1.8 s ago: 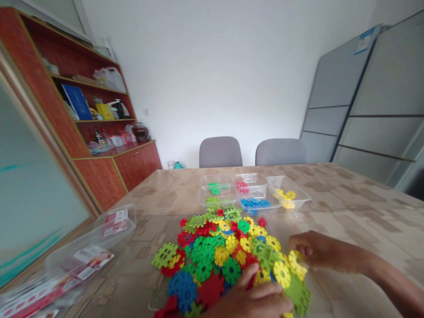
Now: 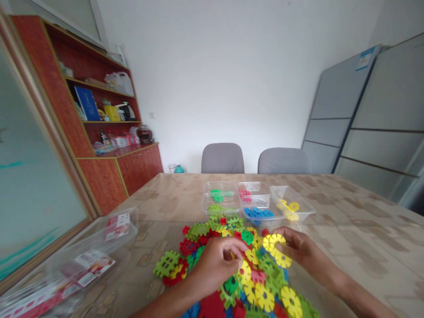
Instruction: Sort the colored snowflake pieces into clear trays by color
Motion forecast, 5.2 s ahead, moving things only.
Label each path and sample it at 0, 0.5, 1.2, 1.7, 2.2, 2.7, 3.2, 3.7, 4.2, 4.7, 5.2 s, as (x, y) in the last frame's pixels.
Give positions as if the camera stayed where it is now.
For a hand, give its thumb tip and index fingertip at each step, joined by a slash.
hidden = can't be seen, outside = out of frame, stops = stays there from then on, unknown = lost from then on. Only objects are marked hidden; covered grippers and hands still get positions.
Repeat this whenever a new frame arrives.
yellow snowflake pieces: (276, 249) (255, 259) (298, 203) (287, 210) stops
green snowflake pieces: (207, 262) (207, 262) (207, 262) (207, 262) (207, 262) (207, 262) (209, 269) (230, 252) (245, 287) (249, 280) (255, 282)
left hand: (239, 265)/(249, 254) (246, 262)/(245, 240) (237, 245)/(240, 236) (218, 234)/(224, 232) (202, 282)/(212, 253) (204, 255)/(210, 250) (202, 280)/(211, 262) (233, 256)/(230, 248) (228, 260)/(230, 254) (197, 281)/(207, 259) (203, 266)/(208, 260)
right hand: (275, 244)/(272, 244) (259, 260)/(261, 260) (299, 198)/(300, 198) (289, 217)/(284, 216) (267, 282)/(249, 265) (273, 281)/(260, 270) (278, 290)/(258, 275) (251, 261)/(251, 262) (241, 274)/(246, 270) (250, 295)/(241, 266) (253, 287)/(250, 277)

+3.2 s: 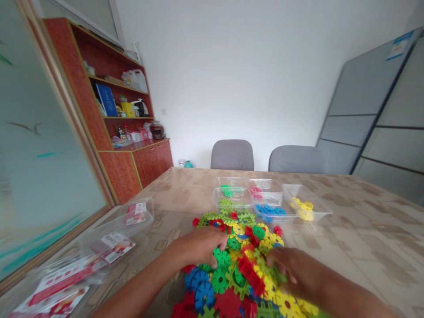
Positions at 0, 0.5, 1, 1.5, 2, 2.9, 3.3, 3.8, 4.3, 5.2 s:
green snowflake pieces: (221, 259) (242, 245) (258, 279) (262, 273) (268, 275) (263, 255) (262, 256) (257, 221) (231, 190) (231, 190)
left hand: (214, 269)/(222, 253) (245, 249)/(242, 242) (240, 253)/(242, 247) (208, 270)/(218, 250) (214, 256)/(220, 251) (256, 257)/(257, 263) (247, 254)/(252, 262) (221, 208)/(226, 210) (210, 204)/(215, 206) (211, 244)/(219, 227)
right hand: (290, 287)/(269, 270) (263, 255)/(263, 256) (253, 266)/(258, 264) (261, 288)/(253, 259) (265, 280)/(262, 271) (265, 242)/(266, 245) (265, 247)/(263, 242) (259, 213)/(260, 210) unknown

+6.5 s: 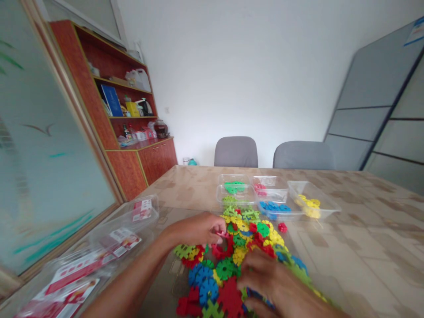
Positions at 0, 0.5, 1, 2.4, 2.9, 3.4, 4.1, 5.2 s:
red snowflake pieces: (231, 295) (229, 293) (240, 276) (252, 258) (256, 267) (261, 277) (248, 256) (258, 232)
left hand: (220, 243)/(222, 242) (201, 240)/(205, 233) (199, 248)/(206, 237) (207, 267)/(218, 257) (222, 252)/(226, 255) (220, 280)/(226, 259) (234, 282)/(242, 231) (222, 262)/(234, 222)
right hand: (245, 293)/(238, 294) (231, 304)/(232, 293) (249, 267)/(244, 275) (265, 261)/(258, 262) (267, 264)/(263, 268) (271, 293)/(260, 274) (266, 272)/(256, 252) (261, 242)/(255, 221)

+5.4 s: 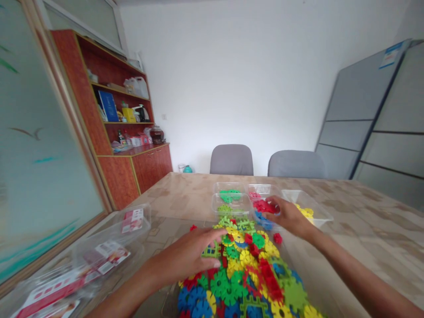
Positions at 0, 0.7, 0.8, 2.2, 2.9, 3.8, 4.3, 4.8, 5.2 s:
red snowflake pieces: (264, 207) (263, 197) stops
red square and snowflake pieces: hidden hidden hidden (264, 283) (268, 270) (271, 279) (242, 278) (239, 291) (246, 299)
left hand: (218, 266)/(229, 232) (195, 246)/(201, 233) (187, 264)/(195, 242) unknown
right hand: (264, 214)/(264, 203) (285, 209)/(281, 212) (284, 234)/(280, 237) (263, 292)/(252, 288) (271, 276)/(261, 275) (268, 275)/(265, 285) (233, 316)/(231, 311) (247, 281)/(247, 290) (255, 275)/(250, 270)

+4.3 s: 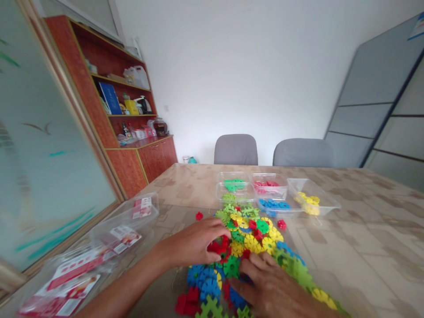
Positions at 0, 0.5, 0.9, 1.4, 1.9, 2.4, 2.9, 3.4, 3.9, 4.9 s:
red square and snowflake pieces: (246, 260) (243, 271) (250, 277) (248, 273) (233, 269) (228, 279) (244, 244) (266, 186) (264, 181) (266, 183)
left hand: (220, 262)/(234, 241) (216, 255)/(229, 233) (222, 268)/(235, 251) (237, 280)/(252, 235) (222, 243)/(235, 219) (222, 243)/(234, 223) (220, 234)/(229, 217) (218, 234)/(228, 219) (219, 234)/(228, 223) (215, 260)/(223, 231)
right hand: (238, 291)/(236, 287) (251, 262)/(251, 270) (258, 257)/(254, 252) (263, 292)/(249, 271) (247, 278)/(233, 259) (241, 290)/(232, 265) (247, 246)/(252, 238) (268, 186)/(273, 184) (266, 170)/(267, 168) (274, 257)/(257, 249)

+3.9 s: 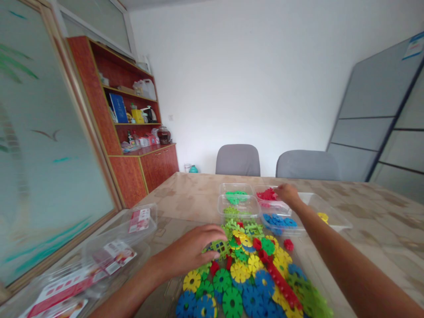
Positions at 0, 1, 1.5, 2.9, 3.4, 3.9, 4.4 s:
blue snowflake pieces: (257, 297) (257, 297) (257, 297) (262, 313) outside (254, 317) (254, 310)
left hand: (221, 254)/(231, 241) (216, 285)/(225, 250) (230, 314)/(238, 287) outside/(249, 311) outside/(240, 312) outside/(240, 312) (244, 316)/(245, 298)
right hand: (270, 183)/(271, 181) (281, 285)/(263, 274) (272, 292)/(256, 293) (281, 301)/(281, 311) outside/(255, 308) outside/(255, 309) outside/(255, 312)

